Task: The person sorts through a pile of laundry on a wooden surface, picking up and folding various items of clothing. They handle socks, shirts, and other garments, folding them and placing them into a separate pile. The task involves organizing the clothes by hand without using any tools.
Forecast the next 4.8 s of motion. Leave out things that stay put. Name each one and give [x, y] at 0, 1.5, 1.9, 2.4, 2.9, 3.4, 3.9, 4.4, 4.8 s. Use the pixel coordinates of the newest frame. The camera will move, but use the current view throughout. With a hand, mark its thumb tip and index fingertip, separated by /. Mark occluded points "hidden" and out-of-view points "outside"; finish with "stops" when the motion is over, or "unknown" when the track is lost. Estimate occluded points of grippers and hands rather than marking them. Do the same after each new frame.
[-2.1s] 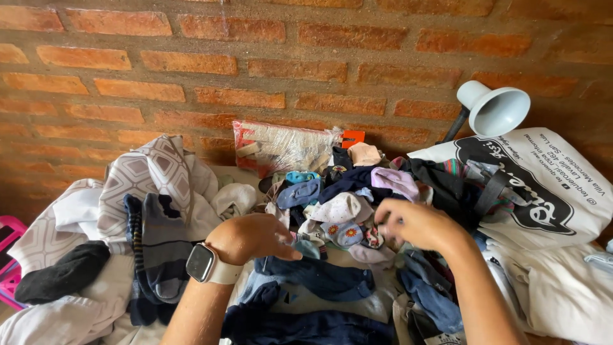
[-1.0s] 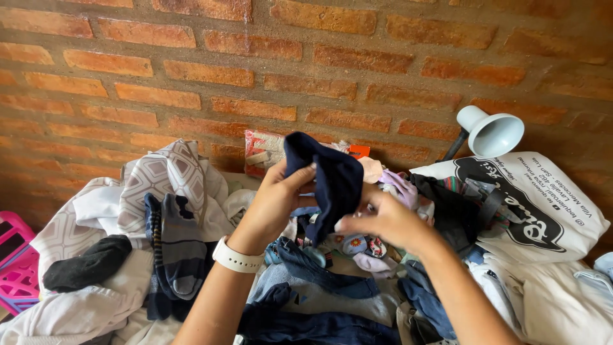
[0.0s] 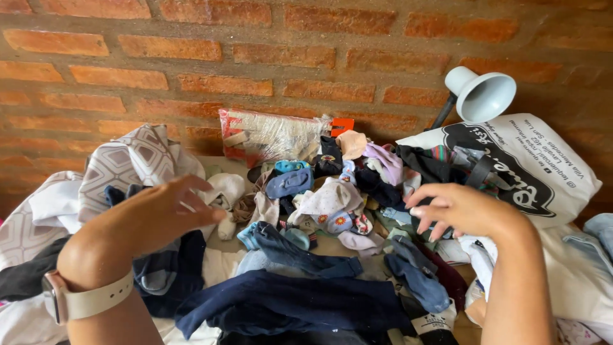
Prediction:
long navy socks: [292, 299] [292, 299] [292, 299] [292, 299] [292, 299] [317, 277] [258, 200] [255, 211] [261, 194]
long navy sock: [381, 190] [453, 153] [457, 140] [407, 151] [287, 291] hidden hidden hidden hidden
navy sock: [299, 309] [299, 309] [299, 309] [299, 309] [299, 309] [299, 309] [299, 309] [304, 314] [303, 261]
slate blue sock: [306, 257] [315, 204] [296, 202] stops
left hand: [223, 213]/[212, 191] [304, 189]/[295, 183] [315, 193]/[307, 188] [346, 217]/[343, 211] [262, 281]/[264, 202] [334, 298]/[331, 250] [278, 132]/[272, 183] [284, 181]/[298, 146] [285, 140]/[288, 146]
right hand: [416, 212]/[406, 212] [488, 139]/[492, 139] [503, 128]/[492, 127] [457, 150]/[436, 123] [404, 250]/[402, 235] [351, 276]/[336, 255] [361, 309]/[365, 286] [358, 326]/[356, 305] [336, 224]/[325, 213]

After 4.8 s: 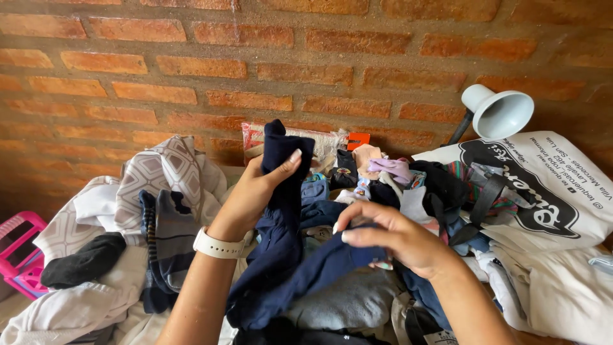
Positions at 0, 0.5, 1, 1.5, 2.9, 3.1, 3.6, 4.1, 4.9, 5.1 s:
long navy socks: [280, 206] [317, 249] [191, 185] [293, 196] [156, 182] [155, 182] [170, 179] [177, 182] [181, 183] [183, 182]
dark navy sock: hidden hidden hidden hidden hidden [414, 175] [414, 175] [414, 175] [414, 182] [407, 164]
slate blue sock: [323, 213] [312, 218] [305, 221] hidden hidden hidden hidden hidden hidden hidden
lilac sock: [391, 170] [391, 170] [391, 170] [391, 170] [374, 171] [375, 194] [341, 118] [257, 204] stops
gray and pink sock: [419, 209] [419, 209] [419, 209] [419, 209] [419, 209] [404, 232] [340, 158] [297, 226] stops
small black sock: hidden hidden hidden hidden hidden hidden [376, 215] [374, 219] [251, 181] [251, 181]
left hand: [302, 157]/[305, 161] [377, 201]/[375, 198] [204, 149]/[179, 126] [314, 187]/[302, 159] [171, 125]/[157, 145] [172, 128]/[161, 148] [184, 127]/[170, 147] [195, 131]/[179, 143] [203, 134]/[187, 141] [204, 136]/[187, 157]
right hand: [348, 237]/[338, 226] [375, 201]/[371, 170] [345, 217]/[349, 207] [397, 173]/[396, 162] [376, 195]/[386, 161] [398, 224]/[382, 196] [349, 132]/[355, 105] [398, 247]/[376, 211] [416, 188]/[430, 165] [418, 150]/[421, 161]

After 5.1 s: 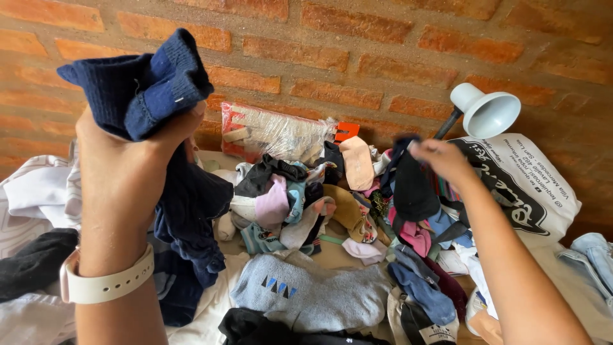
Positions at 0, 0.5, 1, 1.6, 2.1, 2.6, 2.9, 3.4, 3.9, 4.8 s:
long navy socks: [180, 172] [200, 187] [216, 176] [255, 194] [253, 186] [247, 198] [239, 193] [253, 192] [279, 225] [217, 195]
dark navy sock: [400, 158] [384, 165] [401, 120] [332, 90] [302, 162] [385, 108] [367, 133] [438, 73] [319, 199] hidden
left hand: [201, 114]/[180, 140] [223, 124]/[197, 84] [249, 114]/[231, 140] [280, 153]/[286, 135] [268, 115]/[281, 96] [275, 139]/[278, 125] [252, 121]/[260, 120] [242, 116]/[282, 107] [319, 173]/[313, 156] [197, 212]/[189, 150]
right hand: [411, 145]/[412, 156] [383, 168]/[379, 162] [422, 72]/[430, 51] [369, 52]/outside [324, 219]/[306, 169] [411, 100]/[384, 114] [396, 91]/[390, 105] [480, 74]/[405, 45] [337, 136]/[334, 129] [158, 254]/[170, 198]

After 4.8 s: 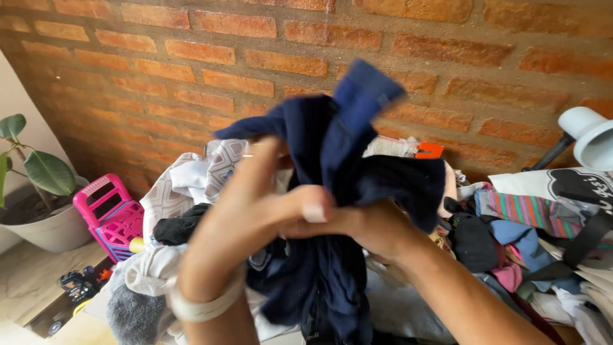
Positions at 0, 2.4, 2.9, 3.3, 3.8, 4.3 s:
long navy socks: [326, 192] [268, 226] stops
lilac sock: [369, 207] [369, 207] [369, 207] [369, 207] [364, 198] [361, 190]
bunch of small assorted socks: hidden [420, 210] [420, 210] [388, 228] [367, 198] [373, 194]
mustard sock: [425, 227] [425, 227] [425, 227] [425, 227] [425, 227] [462, 206]
pale pink ankle sock: [443, 273] [443, 273] [443, 273] [443, 273] [440, 275] [464, 245]
left hand: [333, 194]/[322, 154] [424, 221]/[415, 194] [455, 290]/[477, 279] [406, 237]/[408, 231] [342, 187]/[358, 179] [385, 247]/[392, 206]

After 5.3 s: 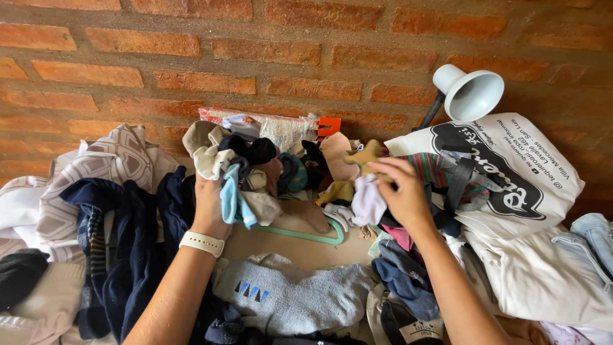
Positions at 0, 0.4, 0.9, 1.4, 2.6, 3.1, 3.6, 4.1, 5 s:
bunch of small assorted socks: [235, 172] [218, 177] [226, 187] [230, 186] [237, 189] stops
mustard sock: [356, 168] [322, 188] stops
pale pink ankle sock: [368, 199] [340, 250] stops
dark gray ankle sock: hidden hidden [278, 180] [279, 148] [498, 301] outside [417, 313] [434, 336] [478, 319]
left hand: [231, 162]/[222, 150] [208, 169]/[192, 161] [212, 192]/[207, 170] [217, 193]/[214, 169] [218, 193]/[217, 175] stops
right hand: [376, 185]/[368, 166] [370, 206]/[358, 205] [291, 200]/[282, 190] [299, 120]/[300, 105] [457, 225]/[450, 228] [410, 284]/[407, 280] outside/[423, 333] outside/[423, 322] [490, 301]/[474, 295]

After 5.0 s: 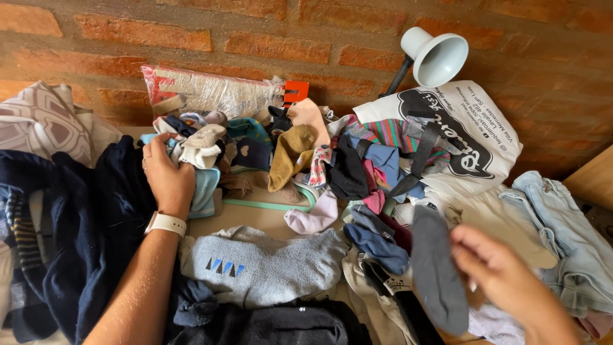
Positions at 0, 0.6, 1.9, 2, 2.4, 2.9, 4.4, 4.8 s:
bunch of small assorted socks: [198, 156] [201, 160] [201, 159] [202, 158] [205, 158] [204, 157] [209, 155] [228, 157]
dark gray ankle sock: [438, 268] [301, 261] stops
bunch of yellow, floral and black socks: [340, 171] hidden [375, 127] [363, 131] [254, 192] stops
peach sock: [307, 118] [307, 118] [307, 118] [307, 118] [307, 118] [247, 125] [252, 121] [252, 121]
black and white sock with hearts: hidden hidden hidden hidden hidden [300, 162] [320, 121] [390, 178]
left hand: [177, 167]/[172, 139] [179, 167]/[174, 139] [180, 167]/[175, 137] [180, 166]/[176, 137] [183, 167]/[178, 137] [185, 167]/[178, 138] [189, 163]/[182, 136] [227, 171]/[217, 132]
right hand: [451, 250]/[437, 247] [338, 169]/[316, 165] [367, 121]/[378, 113] [352, 127]/[363, 115] [329, 152]/[324, 143] [270, 128]/[266, 117] [335, 96]/[340, 76] [414, 129]/[434, 90]

